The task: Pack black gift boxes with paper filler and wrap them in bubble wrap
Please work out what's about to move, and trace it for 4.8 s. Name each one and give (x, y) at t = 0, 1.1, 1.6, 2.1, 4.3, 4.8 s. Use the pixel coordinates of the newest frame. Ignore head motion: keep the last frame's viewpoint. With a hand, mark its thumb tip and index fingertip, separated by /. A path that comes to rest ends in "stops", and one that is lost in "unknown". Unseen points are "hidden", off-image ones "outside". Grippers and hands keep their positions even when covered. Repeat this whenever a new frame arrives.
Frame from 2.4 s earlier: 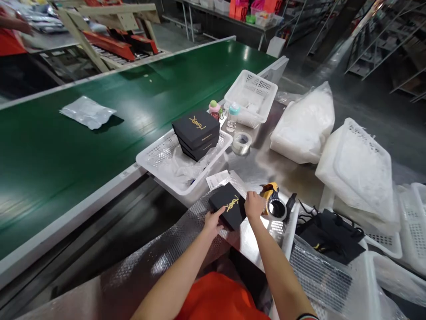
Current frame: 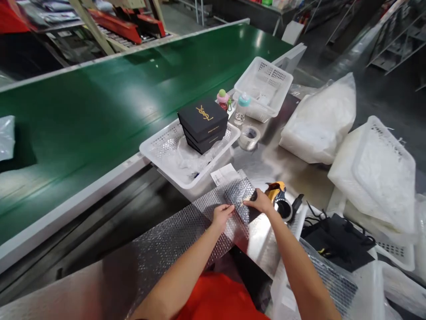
black gift box with gold logo: (242, 199) (235, 202) (231, 202) (228, 209) (245, 198) (245, 198)
long bubble wrap sheet: (176, 242) (170, 252) (166, 256) (163, 257) (243, 207) (218, 218)
black utility knife: (297, 204) (297, 204) (297, 204) (297, 204) (297, 195) (300, 189)
right hand: (243, 202)/(250, 192) (240, 214)/(241, 200) (235, 225)/(238, 205) (228, 231)/(233, 210) (288, 195)/(288, 196) (299, 194)/(300, 193)

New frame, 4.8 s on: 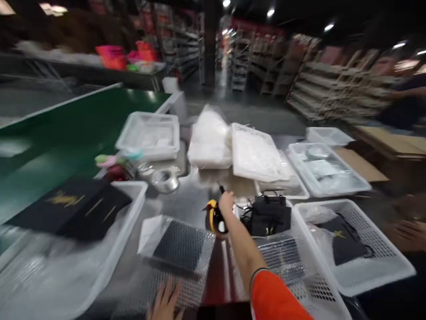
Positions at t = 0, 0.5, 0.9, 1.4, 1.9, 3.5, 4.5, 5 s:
black gift box with gold logo: (180, 244) (180, 244) (180, 244) (180, 244) (180, 244) (171, 264) (169, 267) (169, 267)
long bubble wrap sheet: (156, 293) outside outside outside outside hidden hidden hidden
black utility knife: (222, 191) (174, 279) (145, 285) (225, 318) (221, 192) (227, 196) stops
yellow tape dispenser: (216, 218) (216, 218) (216, 218) (216, 218) (216, 218) (216, 218) (217, 219) (202, 241)
left hand: (174, 309)/(182, 278) (140, 307)/(135, 286) (136, 311)/(131, 287) (139, 309)/(130, 290) outside (150, 294)/(150, 302) (156, 285)/(174, 271) (150, 289)/(168, 276)
right hand: (224, 196)/(226, 194) (178, 284)/(176, 271) (149, 296)/(150, 278) outside/(224, 312) (220, 204)/(225, 194) (175, 276)/(169, 248) (219, 236)/(221, 229) unknown

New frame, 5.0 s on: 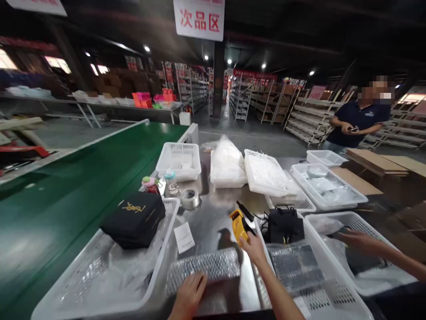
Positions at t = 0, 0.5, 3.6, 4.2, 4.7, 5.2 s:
black gift box with gold logo: (206, 268) (193, 280) hidden (293, 256) (309, 282) (312, 282)
yellow tape dispenser: (231, 246) (221, 273) (227, 233) stops
left hand: (195, 285)/(207, 276) (207, 289)/(210, 285) unknown

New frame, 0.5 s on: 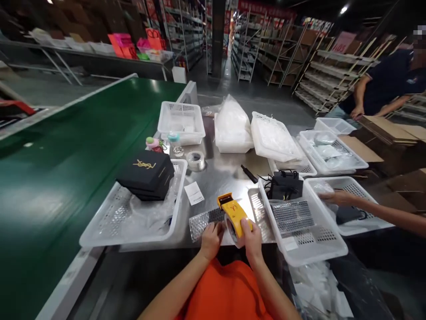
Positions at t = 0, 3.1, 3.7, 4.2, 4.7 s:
black gift box with gold logo: (210, 222) hidden (291, 211) (298, 231) (297, 231)
yellow tape dispenser: (234, 219) (235, 191) stops
right hand: (240, 218)/(239, 227) (233, 202)/(232, 199) (305, 231)/(304, 198) (319, 234)/(297, 213) (314, 248)/(303, 222)

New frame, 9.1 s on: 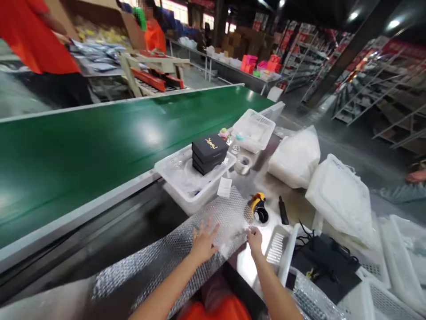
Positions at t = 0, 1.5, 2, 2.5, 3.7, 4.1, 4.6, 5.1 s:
black gift box with gold logo: (210, 146) hidden (207, 152) (221, 157) (238, 224) (225, 226) stops
long bubble wrap sheet: (176, 253) (220, 218) (220, 218) (220, 218) (220, 218) (220, 218) (167, 262) (166, 263)
left hand: (214, 248)/(216, 225) (223, 239)/(226, 230) unknown

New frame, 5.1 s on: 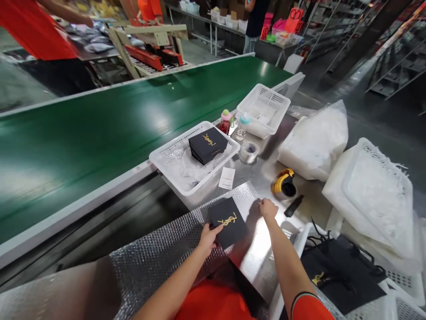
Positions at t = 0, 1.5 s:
black gift box with gold logo: (227, 222) (241, 217)
long bubble wrap sheet: (166, 253) (185, 248)
left hand: (222, 224)/(218, 223) (257, 241)/(256, 222)
right hand: (261, 203)/(261, 204) (268, 200)/(271, 199)

